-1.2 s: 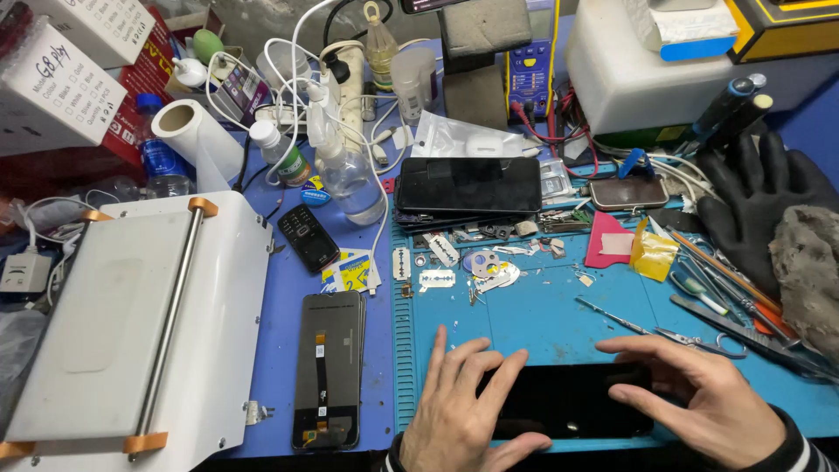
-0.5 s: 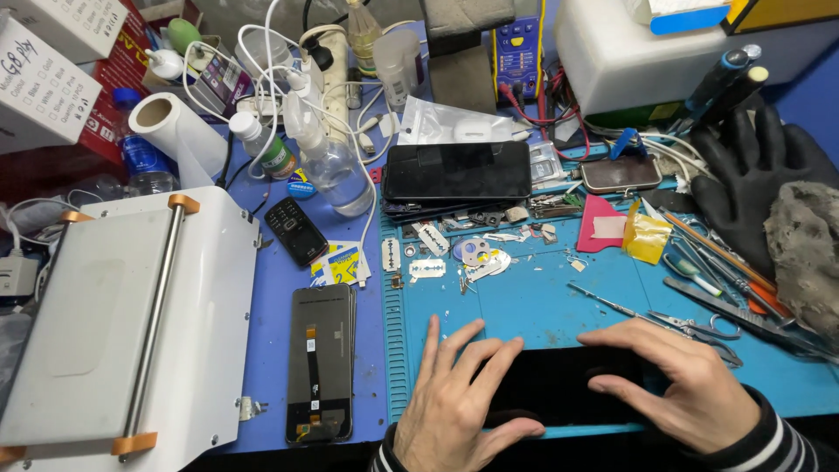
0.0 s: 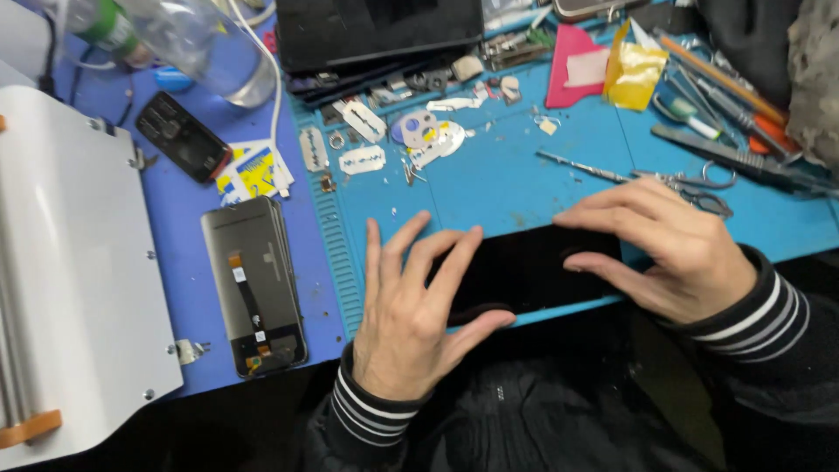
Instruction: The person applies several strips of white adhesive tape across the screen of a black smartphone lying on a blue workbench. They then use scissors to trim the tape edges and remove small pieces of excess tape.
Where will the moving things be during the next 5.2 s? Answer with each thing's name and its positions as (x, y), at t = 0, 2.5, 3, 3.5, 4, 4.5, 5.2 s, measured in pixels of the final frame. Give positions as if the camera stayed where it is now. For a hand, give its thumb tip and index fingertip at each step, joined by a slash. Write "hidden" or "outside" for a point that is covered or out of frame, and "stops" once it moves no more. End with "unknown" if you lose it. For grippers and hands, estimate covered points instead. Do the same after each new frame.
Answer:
roll of white masking tape: hidden hidden hidden hidden (569, 284) (540, 286) (622, 224)
black smartphone: (527, 271) (505, 265) stops
left hand: (513, 312)/(478, 231) (533, 302)/(509, 233) (496, 277)/(476, 229) (477, 277)/(472, 243) (525, 346)/(495, 280) (471, 310)/(471, 312) (421, 288)/(407, 300)
right hand: (569, 265)/(561, 218) outside unknown

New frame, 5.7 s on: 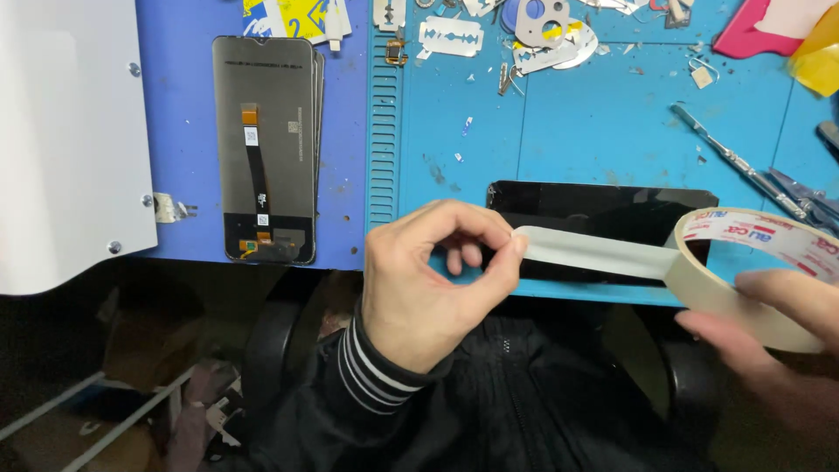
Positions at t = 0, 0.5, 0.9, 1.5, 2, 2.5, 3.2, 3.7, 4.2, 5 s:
roll of white masking tape: (788, 244) (781, 244) (794, 226) (775, 221) (761, 230) (761, 233) (760, 229) stops
strip of white tape: (593, 253) (604, 234) (617, 228) (599, 217) (597, 222) (598, 222) (595, 220) (593, 217) (594, 215) (601, 217)
left hand: (521, 238)/(504, 256) (494, 215)/(477, 230) (492, 204)/(476, 222) (489, 203)/(477, 215) (486, 207)/(474, 215) (487, 206)/(475, 215) (485, 207)/(473, 215) (483, 205)/(473, 215) (486, 209)/(472, 216) (538, 289)/(504, 214)

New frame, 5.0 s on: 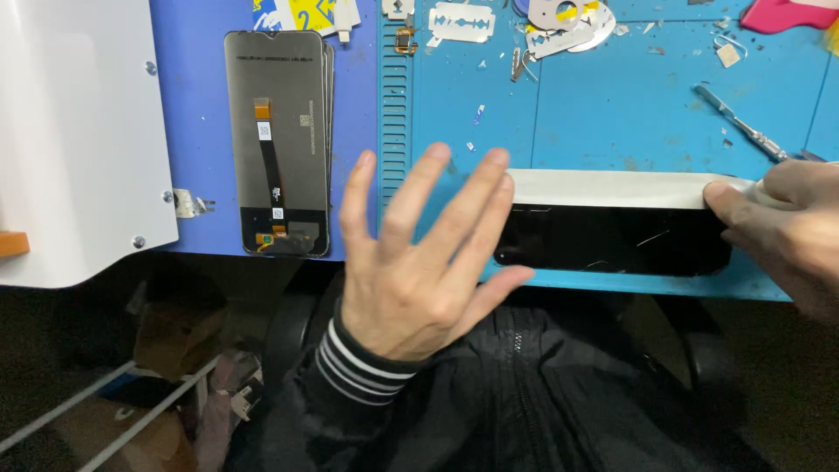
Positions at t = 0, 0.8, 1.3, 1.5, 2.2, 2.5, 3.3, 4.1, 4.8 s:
roll of white masking tape: (776, 194) (817, 169) (824, 172) (799, 202) (817, 202) (806, 200) (821, 203) outside outside
strip of white tape: (610, 189) (610, 187) (611, 188) (613, 188) (619, 183) (613, 182) (626, 182) (623, 178) (638, 180)
left hand: (541, 263)/(503, 186) (722, 357)/(694, 164) (684, 335)/(657, 167) (684, 316)/(714, 163) (706, 259)/(732, 163) (720, 233)/(746, 164) (675, 228)/(710, 181) (694, 228)/(716, 177) (731, 219)/(779, 155)
right hand: (733, 230)/(715, 175) (714, 221)/(716, 188) (712, 227)/(716, 185) (727, 243)/(728, 158) (737, 242)/(787, 179) (755, 219)/(796, 177) (754, 241)/(790, 179) (791, 207)/outside (791, 251)/(811, 177)

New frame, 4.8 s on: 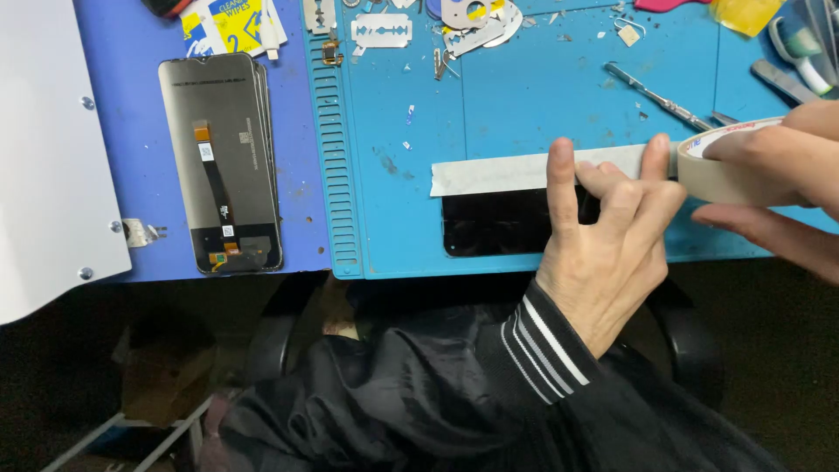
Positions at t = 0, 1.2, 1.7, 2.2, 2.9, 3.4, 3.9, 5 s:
roll of white masking tape: (745, 160) (773, 160) (787, 150) (808, 136) (836, 238) (691, 272) (635, 268) (764, 204)
strip of white tape: (548, 170) (567, 174) (554, 181) (558, 174) (547, 182) stops
left hand: (644, 197)/(668, 135) (639, 201)/(675, 152) (626, 153)/(642, 155) (630, 160)/(659, 152) (631, 115)/(701, 22) (585, 309)/(574, 274) (522, 283)/(501, 299) (430, 231)/(413, 257)
right hand: (712, 221)/(713, 153) (723, 148)/(743, 132) (700, 162)/(722, 148) (715, 150)/(735, 165) (771, 246)/(763, 195) (618, 329)/(587, 256) (578, 318)/(547, 251) (716, 219)/(750, 187)

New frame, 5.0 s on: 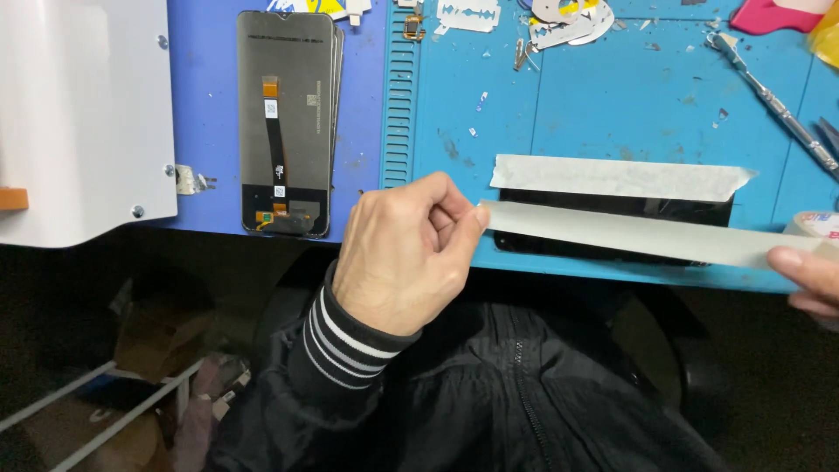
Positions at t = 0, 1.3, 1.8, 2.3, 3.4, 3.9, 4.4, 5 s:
roll of white masking tape: (815, 239) (799, 225) (799, 226) (797, 226) (795, 222) (806, 215) (818, 214) (818, 208)
strip of white tape: (619, 232) (604, 221) (606, 219) (604, 221) (603, 216) (596, 208) (604, 214) (607, 211)
left hand: (484, 212)/(462, 237) (481, 210)/(460, 235) (483, 209)/(462, 234) (480, 211)/(461, 233) (485, 209)/(461, 211) (452, 186)/(420, 195) (579, 332)/(534, 207) (590, 343)/(543, 193)
right hand: (762, 247)/(801, 219) (724, 225)/(798, 263) (722, 222)/(807, 273) (755, 242)/(712, 203) (773, 239)/(712, 205) (762, 243)/(712, 198) (770, 246)/(713, 200) (762, 262)/(709, 200)

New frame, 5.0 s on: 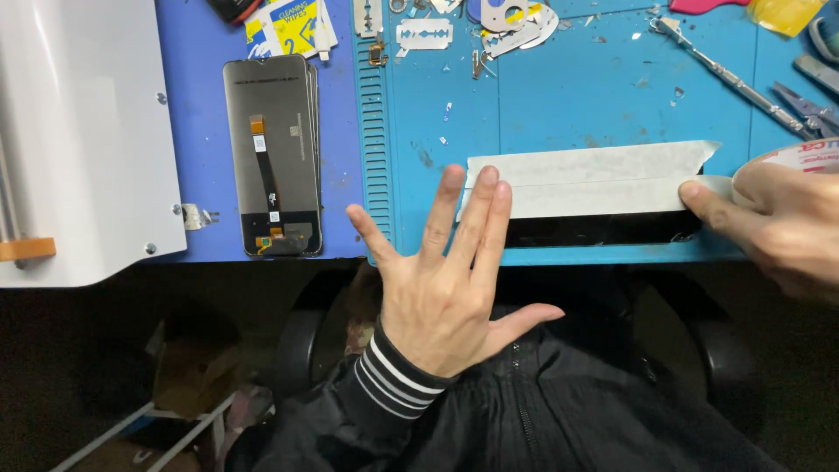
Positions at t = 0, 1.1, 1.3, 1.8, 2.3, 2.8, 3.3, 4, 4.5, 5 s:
roll of white masking tape: (789, 173) (818, 163) (822, 160) (812, 163) (829, 169) outside outside outside outside (699, 259)
left hand: (575, 320)/(508, 183) (629, 303)/(600, 189) (595, 292)/(547, 182) (706, 298)/(714, 166) (707, 255)/(734, 166) (715, 182)/(739, 160) (741, 170)/(726, 180) (746, 177)/(749, 182) (713, 208)/(696, 179) (609, 280)/(598, 288)
right hand: (748, 233)/(685, 179) (751, 236)/(688, 172) (754, 230)/(691, 171) (731, 174)/(776, 165) (743, 165)/(798, 164) (741, 174)/(774, 171) (747, 196)/(751, 187) (772, 242)/(791, 252) (799, 278)/(801, 214) (636, 321)/(619, 263)

